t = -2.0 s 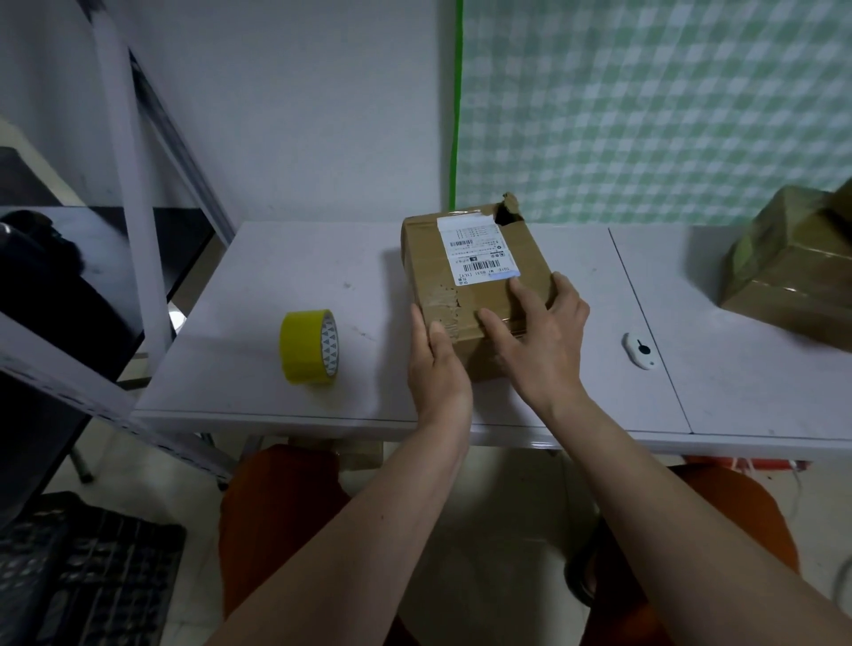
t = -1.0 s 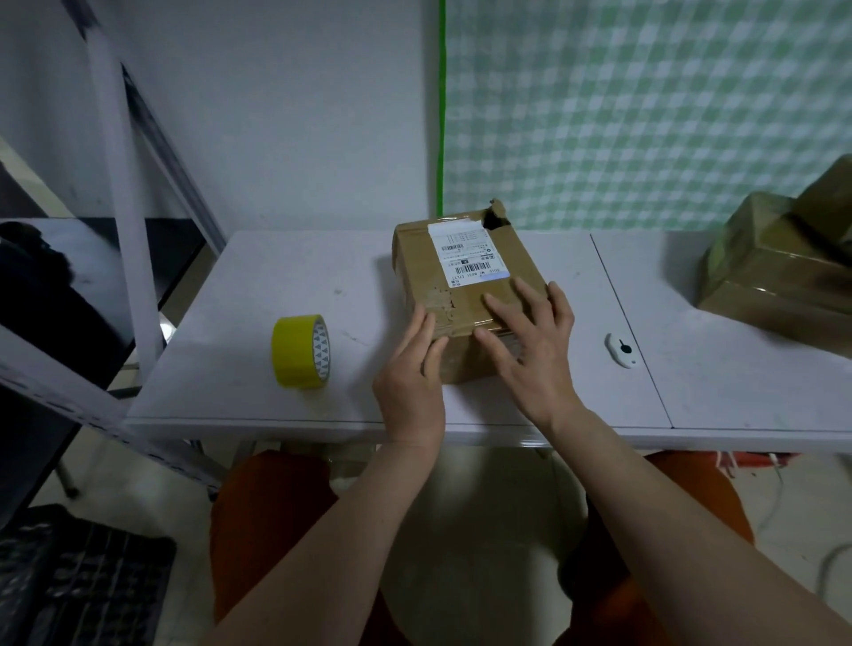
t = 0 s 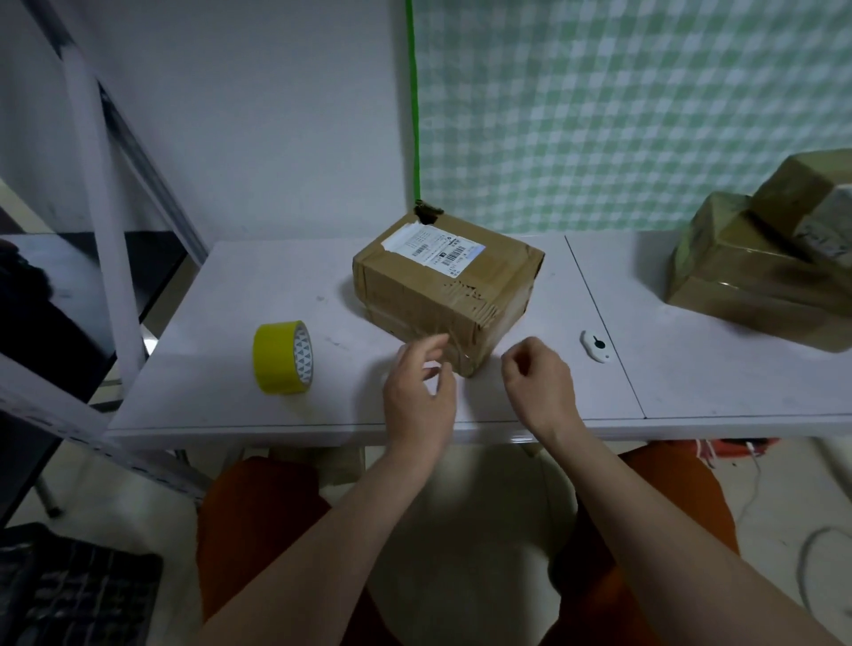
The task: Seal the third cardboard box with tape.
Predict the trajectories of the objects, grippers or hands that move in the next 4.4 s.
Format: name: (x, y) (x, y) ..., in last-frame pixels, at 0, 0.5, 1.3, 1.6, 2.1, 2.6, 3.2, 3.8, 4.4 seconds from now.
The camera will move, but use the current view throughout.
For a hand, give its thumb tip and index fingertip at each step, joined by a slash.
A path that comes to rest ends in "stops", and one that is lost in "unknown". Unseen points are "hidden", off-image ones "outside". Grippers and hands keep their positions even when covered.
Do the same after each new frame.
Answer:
yellow tape roll: (284, 357) (284, 357) (278, 363) (274, 362) (320, 295) (376, 351) (533, 370) (547, 347) (538, 346)
left hand: (443, 362)/(446, 332) (256, 406)/(225, 375) (305, 391)/(283, 364) (303, 390)/(273, 352) (289, 346)/(291, 336) (322, 314)/(327, 318) (447, 296)/(450, 294) (460, 266)/(430, 238) (448, 275)/(405, 223)
right hand: (513, 356)/(508, 359) (347, 405)/(348, 399) (282, 375)/(288, 377) (277, 371)/(279, 375) (339, 283)/(315, 274) (373, 368)/(427, 289) (516, 352)/(545, 378) (524, 310)/(550, 338) (510, 309)/(538, 332)

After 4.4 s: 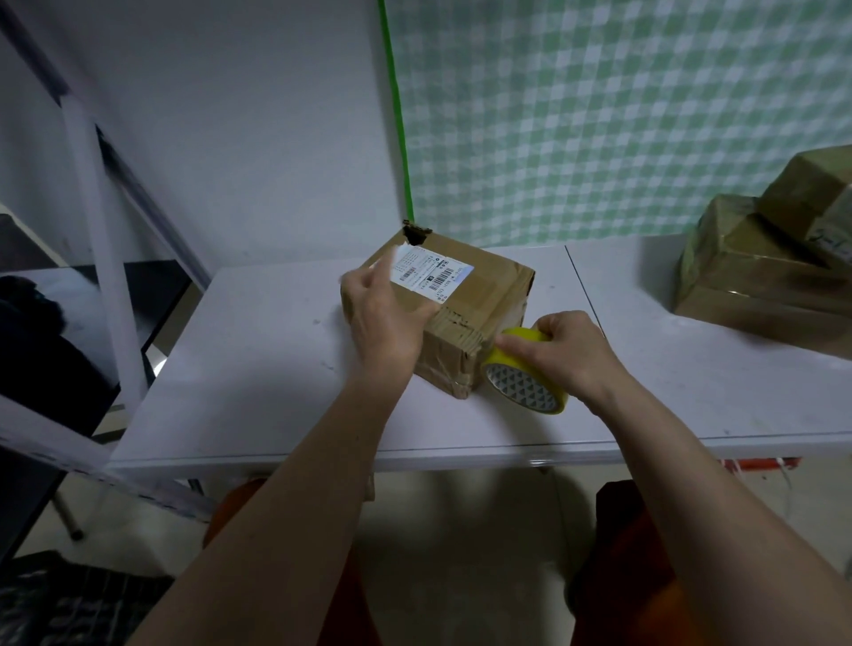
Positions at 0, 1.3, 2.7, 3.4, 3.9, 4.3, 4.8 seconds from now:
cardboard box with white shipping label and torn corner: (442, 309) (435, 306) (429, 306) (428, 306) (429, 300) (411, 287) (381, 253)
yellow tape roll: (526, 370) (517, 368) (510, 372) (508, 373) (507, 360) (503, 328) (473, 248)
left hand: (434, 299)/(387, 248) (449, 355)/(435, 313) (465, 394)/(481, 334) (470, 368)/(440, 297) (466, 352)/(411, 288) (453, 326)/(395, 292) (411, 289)/(349, 267)
right hand: (494, 333)/(526, 356) (496, 323)/(538, 353) (497, 322)/(520, 355) (499, 325)/(526, 356) (481, 389)/(530, 326) (495, 339)/(529, 331) (467, 270)/(465, 261)

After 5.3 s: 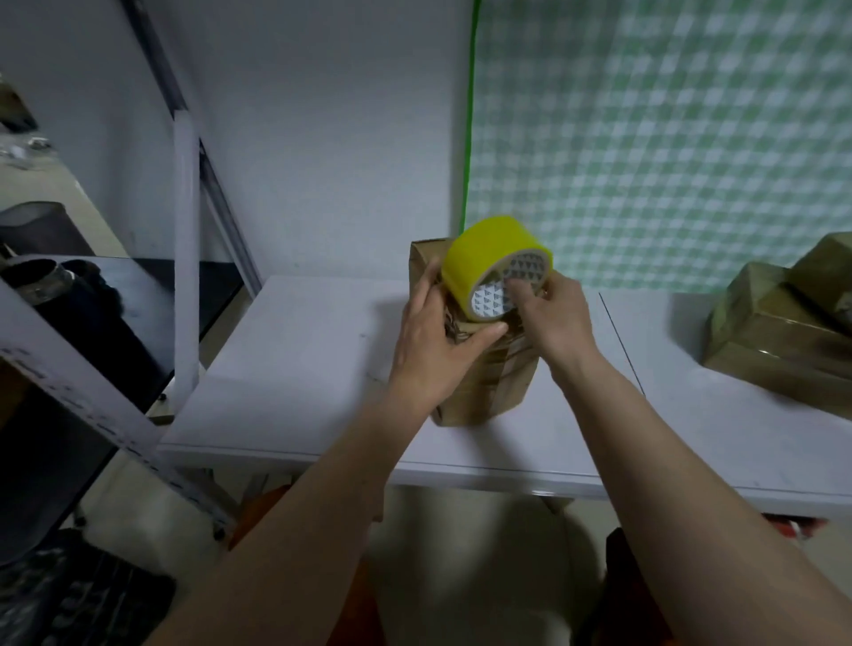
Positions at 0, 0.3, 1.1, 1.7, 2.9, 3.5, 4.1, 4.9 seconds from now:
cardboard box with white shipping label and torn corner: (477, 333) (469, 334) (463, 330) (467, 330) (512, 350) (496, 361) stops
yellow tape roll: (497, 268) (519, 274) (551, 268) (577, 288) (498, 305) (539, 327) (526, 331) (559, 316)
left hand: (505, 323)/(455, 268) (478, 334)/(437, 290) (426, 317)/(418, 269) (504, 342)/(440, 267) (496, 382)/(423, 314) (475, 404)/(452, 339) (508, 381)/(461, 311) (497, 394)/(473, 321)
right hand: (505, 272)/(508, 285) (559, 277)/(558, 286) (542, 289)/(546, 285) (585, 293)/(582, 286) (515, 300)/(516, 326) (573, 320)/(567, 326) (535, 330)/(551, 338) (574, 316)/(580, 326)

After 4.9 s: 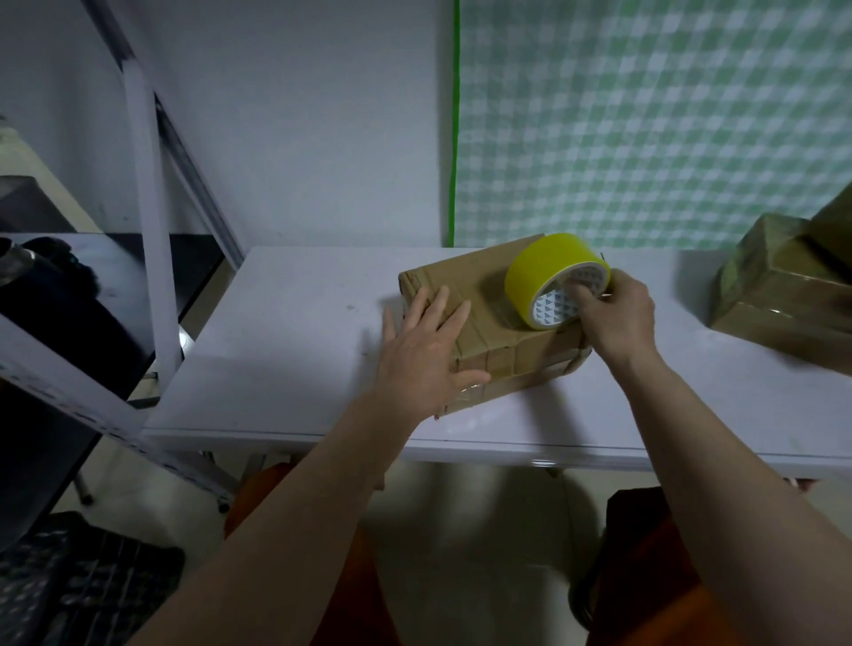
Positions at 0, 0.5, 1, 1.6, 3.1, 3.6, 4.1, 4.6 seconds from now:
cardboard box with white shipping label and torn corner: (493, 326) (489, 322) (480, 322) (480, 319) (492, 293) (474, 309) (458, 301) (474, 300)
yellow tape roll: (558, 281) (590, 274) (569, 284) (604, 283) (532, 218) (509, 231) (540, 221) (572, 232)
left hand: (491, 367)/(464, 290) (499, 352)/(450, 278) (525, 348)/(492, 277) (521, 348)/(496, 278) (518, 316)/(454, 214) (481, 326)/(427, 252) (480, 323)/(412, 235) (498, 318)/(425, 237)
right hand: (574, 281)/(581, 291) (626, 275)/(620, 277) (580, 284)/(577, 289) (648, 282)/(641, 277) (569, 214)/(566, 243) (546, 221)/(544, 243) (582, 221)/(572, 208) (618, 210)/(617, 201)

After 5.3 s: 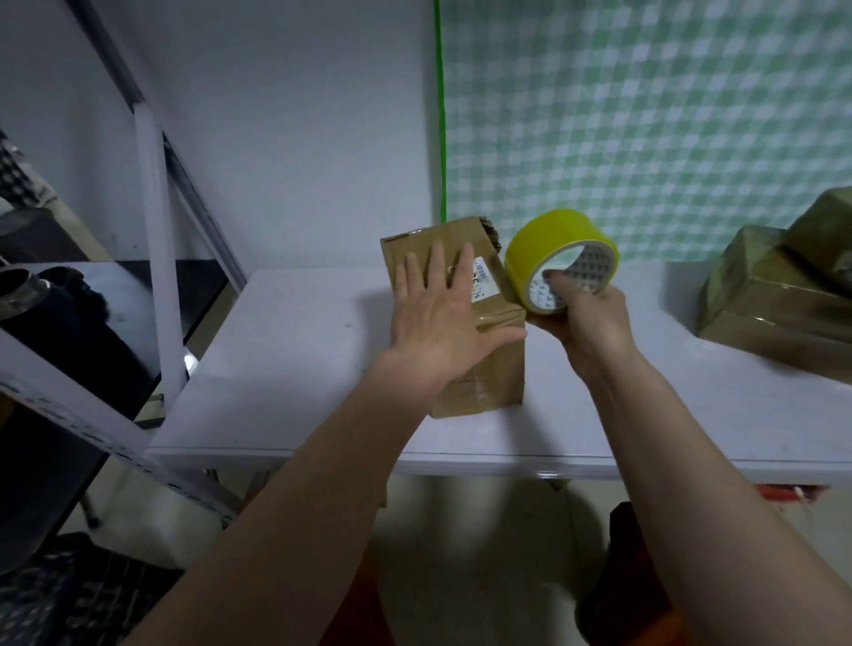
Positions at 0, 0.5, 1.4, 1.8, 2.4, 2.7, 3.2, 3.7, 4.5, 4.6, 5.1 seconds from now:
cardboard box with white shipping label and torn corner: (458, 316) (436, 313) (471, 339) (460, 342) (463, 338) (458, 336) (438, 333) (439, 332) (433, 305) stops
yellow tape roll: (562, 261) (546, 283) (446, 330) (528, 301) (549, 293) (547, 295) (567, 294) (557, 347) (520, 376) (524, 377) (487, 394)
small white oval cutter: (622, 379) (622, 379) (622, 379) (622, 379) (622, 379) (622, 379) (622, 379) (622, 379) (622, 379) (622, 379) (595, 382)
left hand: (526, 323)/(463, 236) (478, 318)/(421, 248) (452, 371)/(417, 321) (452, 373)/(415, 340) (490, 356)/(432, 289) (473, 362)/(451, 280) (492, 361)/(432, 279) (483, 364)/(461, 300) (481, 350)/(467, 299) (517, 342)/(476, 303) (464, 365)/(444, 327)
right hand: (544, 280)/(544, 278) (553, 286)/(550, 290) (473, 329)/(486, 332) (566, 296)/(563, 299) (580, 290)/(582, 292) (546, 294)/(553, 297) (595, 299)/(588, 277) (588, 354)/(577, 337) (520, 401)/(536, 359) (549, 384)/(548, 343) (603, 390)/(581, 374)

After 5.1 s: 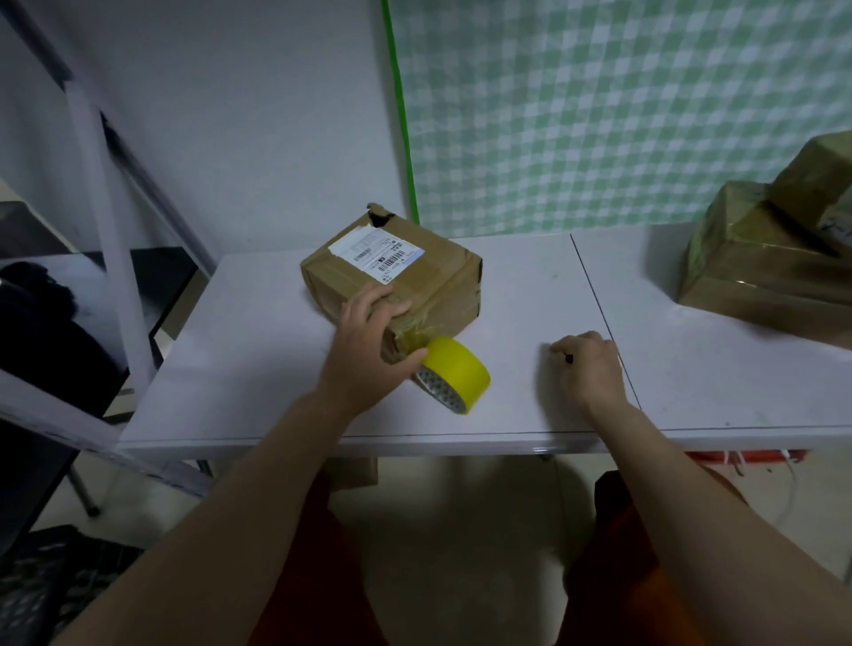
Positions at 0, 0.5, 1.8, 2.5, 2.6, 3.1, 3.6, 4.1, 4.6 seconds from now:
yellow tape roll: (451, 374) (450, 375) (454, 385) (415, 405) (399, 404) (368, 382) (312, 390) (310, 380) (288, 367)
small white oval cutter: (568, 356) (493, 333) (510, 354) stops
left hand: (425, 346)/(405, 307) (429, 352)/(385, 342) (444, 353)/(437, 349) (412, 356)/(413, 357) (397, 355)/(398, 359) (373, 363)/(363, 344) (324, 373)/(327, 352) (289, 359)/(294, 359) (247, 382)/(259, 366)
right hand: (577, 363)/(555, 347) (488, 340)/(473, 329) (503, 358)/(504, 345) (423, 316)/(410, 291) (423, 317)/(410, 294) (427, 312)/(412, 287) (353, 371)/(331, 354) (298, 406)/(325, 349) (269, 333)/(273, 341)

